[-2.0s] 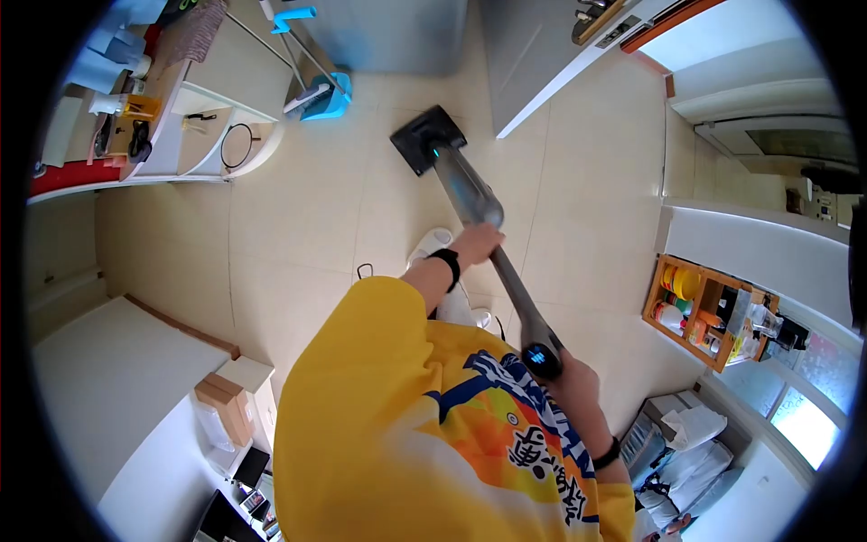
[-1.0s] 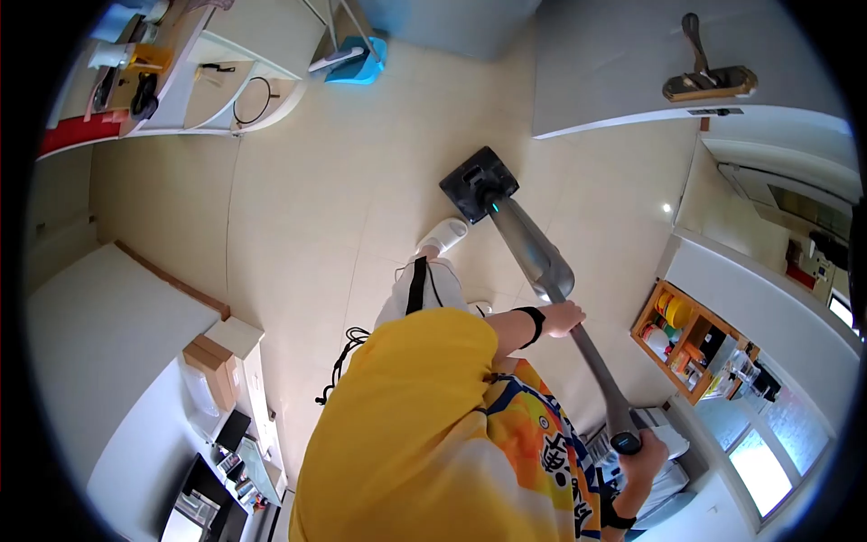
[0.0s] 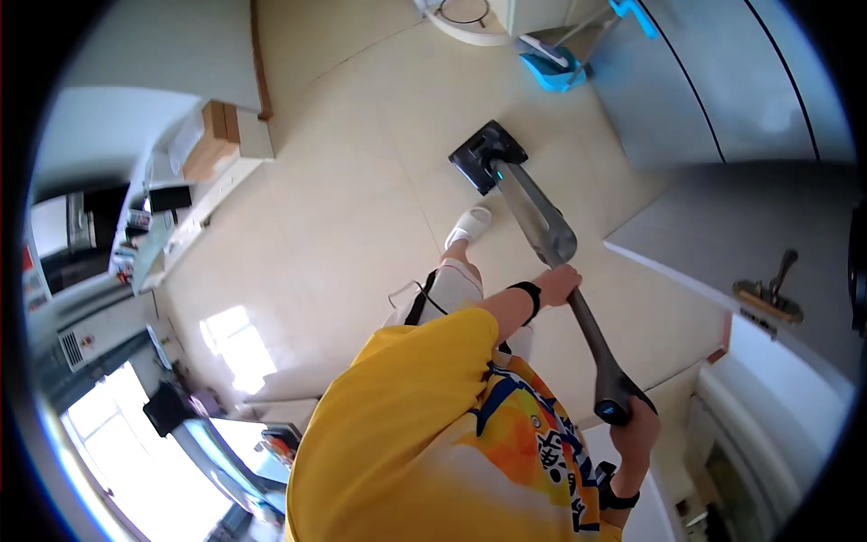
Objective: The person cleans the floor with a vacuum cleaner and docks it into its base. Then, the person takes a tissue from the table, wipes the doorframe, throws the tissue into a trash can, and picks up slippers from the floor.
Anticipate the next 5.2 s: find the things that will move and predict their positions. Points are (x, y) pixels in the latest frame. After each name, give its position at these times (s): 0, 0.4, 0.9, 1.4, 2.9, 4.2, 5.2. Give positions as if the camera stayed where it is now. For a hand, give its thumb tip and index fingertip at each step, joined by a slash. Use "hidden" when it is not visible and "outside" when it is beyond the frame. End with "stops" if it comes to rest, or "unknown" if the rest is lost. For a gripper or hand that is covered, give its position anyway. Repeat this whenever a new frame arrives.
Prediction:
gray upright vacuum cleaner: (555, 249) (505, 162) (359, 117) (474, 208) (386, 323) (547, 429) (476, 352)
left hand: (568, 299)/(573, 287) (552, 211)/(555, 196) (407, 172)/(411, 152) (556, 285)/(560, 269) (456, 340)/(442, 317) (578, 427)/(576, 414) (399, 327)/(393, 321)
right hand: (623, 414)/(627, 406) (659, 291)/(663, 277) (437, 192)/(440, 187) (595, 321)/(598, 301) (484, 367)/(481, 349) (599, 506)/(603, 481) (486, 404)/(484, 365)

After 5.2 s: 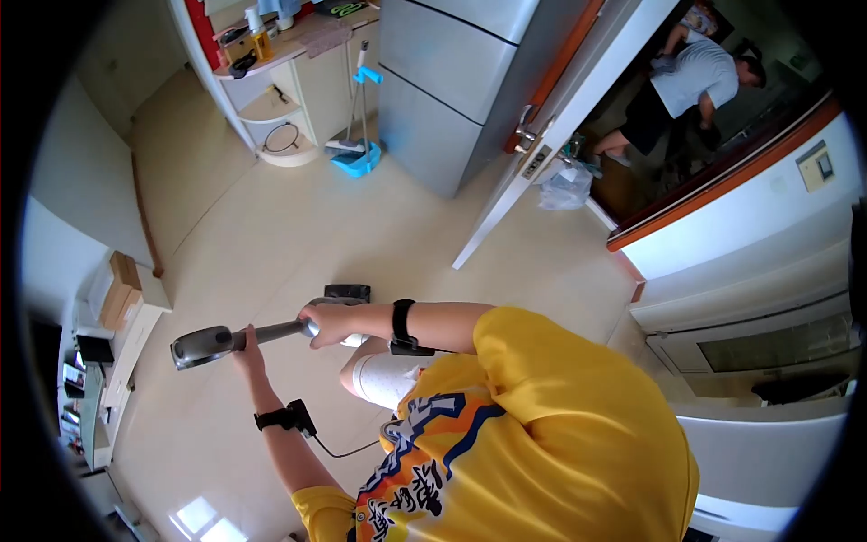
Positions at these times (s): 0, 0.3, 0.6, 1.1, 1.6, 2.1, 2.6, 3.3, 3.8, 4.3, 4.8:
gray upright vacuum cleaner: (306, 322) (295, 323) (261, 345) (290, 356) (329, 495) outside outside outside outside outside outside
left hand: (248, 326)/(248, 332) (257, 331)/(255, 334) (266, 363)/(255, 356) (466, 476)/(469, 474) (522, 454)/(523, 448) (528, 521)/(526, 517) outside outside outside outside outside
right hand: (318, 346)/(305, 317) (298, 358)/(285, 318) (266, 352)/(268, 349) (267, 350)/(259, 349) (299, 506)/(294, 506) outside outside outside outside outside outside

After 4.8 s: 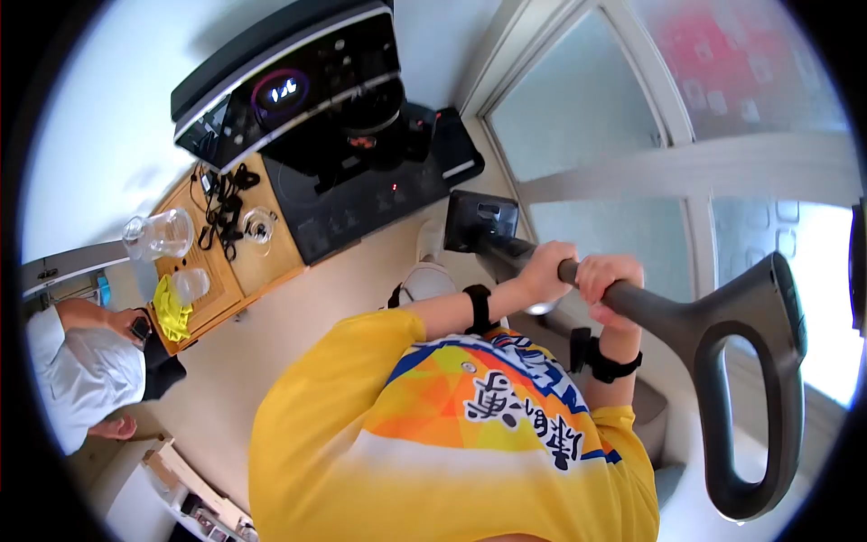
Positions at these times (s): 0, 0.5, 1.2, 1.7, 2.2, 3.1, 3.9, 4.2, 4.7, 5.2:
gray upright vacuum cleaner: (558, 270) (541, 114) (491, 61) (480, 78) (502, 85) (553, 73) (532, 83) (511, 100) (521, 84) (516, 101)
left hand: (572, 276)/(572, 267) (586, 115)/(576, 105) (541, 64)/(534, 58) (525, 89)/(519, 83) (530, 101)/(523, 81) (486, 179)/(480, 171) (481, 156)/(477, 143) (500, 117)/(510, 98) (532, 102)/(534, 92) (501, 144)/(492, 115)
right hand: (594, 313)/(600, 299) (588, 86)/(599, 77) (542, 20)/(551, 9) (518, 63)/(527, 52) (549, 61)/(557, 57) (559, 66)/(565, 62) (525, 85)/(533, 78) (505, 122)/(512, 115) (527, 90)/(534, 78) (529, 109)/(532, 63)

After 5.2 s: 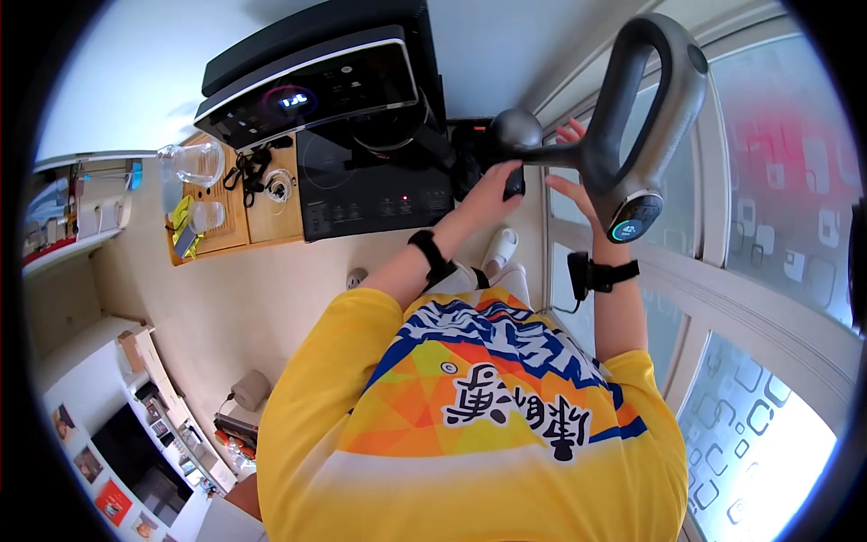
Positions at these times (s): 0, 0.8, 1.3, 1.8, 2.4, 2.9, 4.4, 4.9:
left hand: (516, 196)/(518, 164) (396, 335)/(391, 325) (303, 356)/(302, 342) (257, 382)/(252, 379) (251, 409)/(254, 408) (217, 393)/(219, 391) (202, 402)/(205, 401) (188, 421)/(190, 419)
right hand: (547, 178)/(570, 129) (483, 275)/(475, 270) (298, 303)/(298, 302) (220, 316)/(223, 315) (196, 347)/(198, 345) (192, 324)/(196, 321) (156, 340)/(158, 337) (169, 412)/(171, 412)

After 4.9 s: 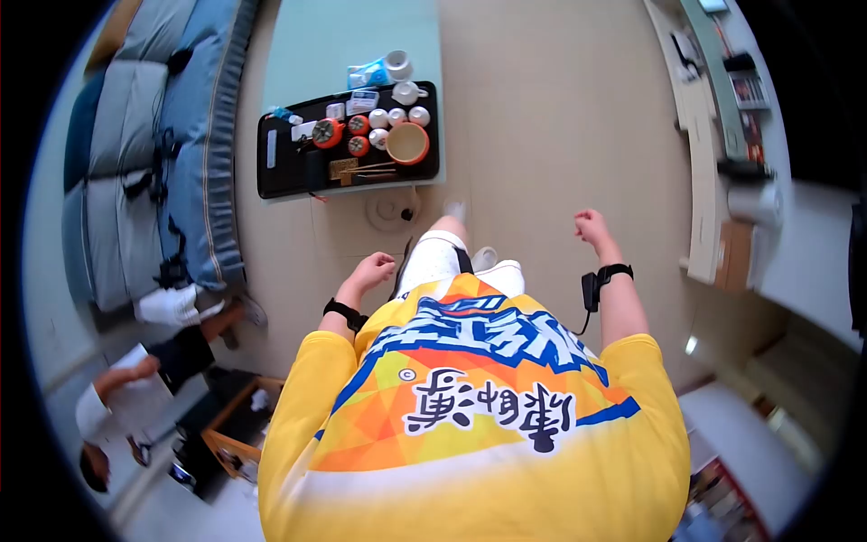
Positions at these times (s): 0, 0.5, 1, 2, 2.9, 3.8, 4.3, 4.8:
white tissue: hidden hidden hidden (352, 70) (342, 70) (348, 71) (341, 72) (603, 321)
left hand: (393, 265)/(392, 263) (418, 180)/(416, 181) (434, 145)/(435, 148) (451, 106)/(450, 110) (453, 105)/(451, 110) (474, 115)/(472, 120) (513, 155)/(506, 161) (621, 311)/(603, 305)
right hand: (577, 222)/(575, 215) (430, 78)/(428, 79) (371, 75)/(368, 79) (348, 67)/(341, 72) (350, 61)/(347, 64) (346, 53)/(347, 52) (358, 76)/(355, 81) (630, 293)/(618, 308)

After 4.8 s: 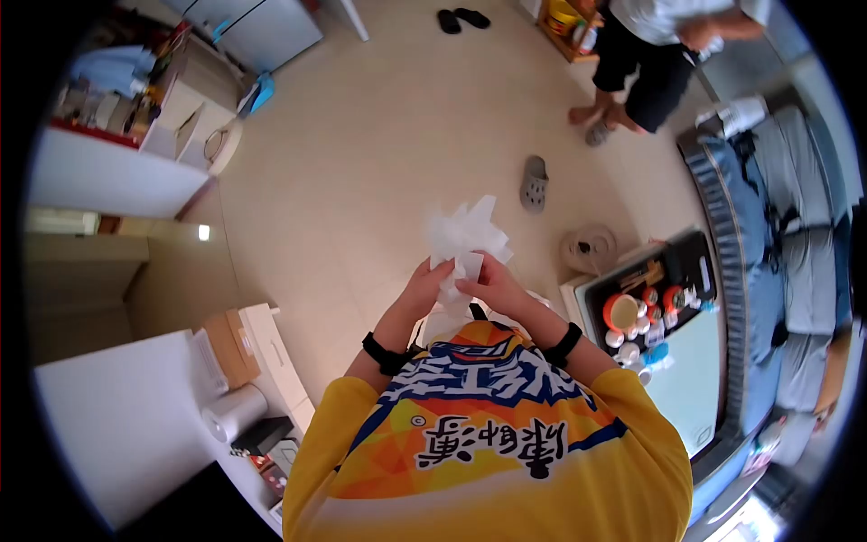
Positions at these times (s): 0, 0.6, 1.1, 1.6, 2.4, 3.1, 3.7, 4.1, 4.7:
white tissue: (465, 240) (410, 103) (417, 5) outside outside outside outside outside outside
left hand: (447, 258)/(460, 254) (417, 96)/(427, 123) (381, 10)/(391, 24) outside (314, 6)/(313, 11) (305, 8)/(305, 13) outside outside outside
right hand: (460, 284)/(457, 261) (421, 112)/(422, 112) (421, 3)/(424, 7) outside outside outside outside outside outside

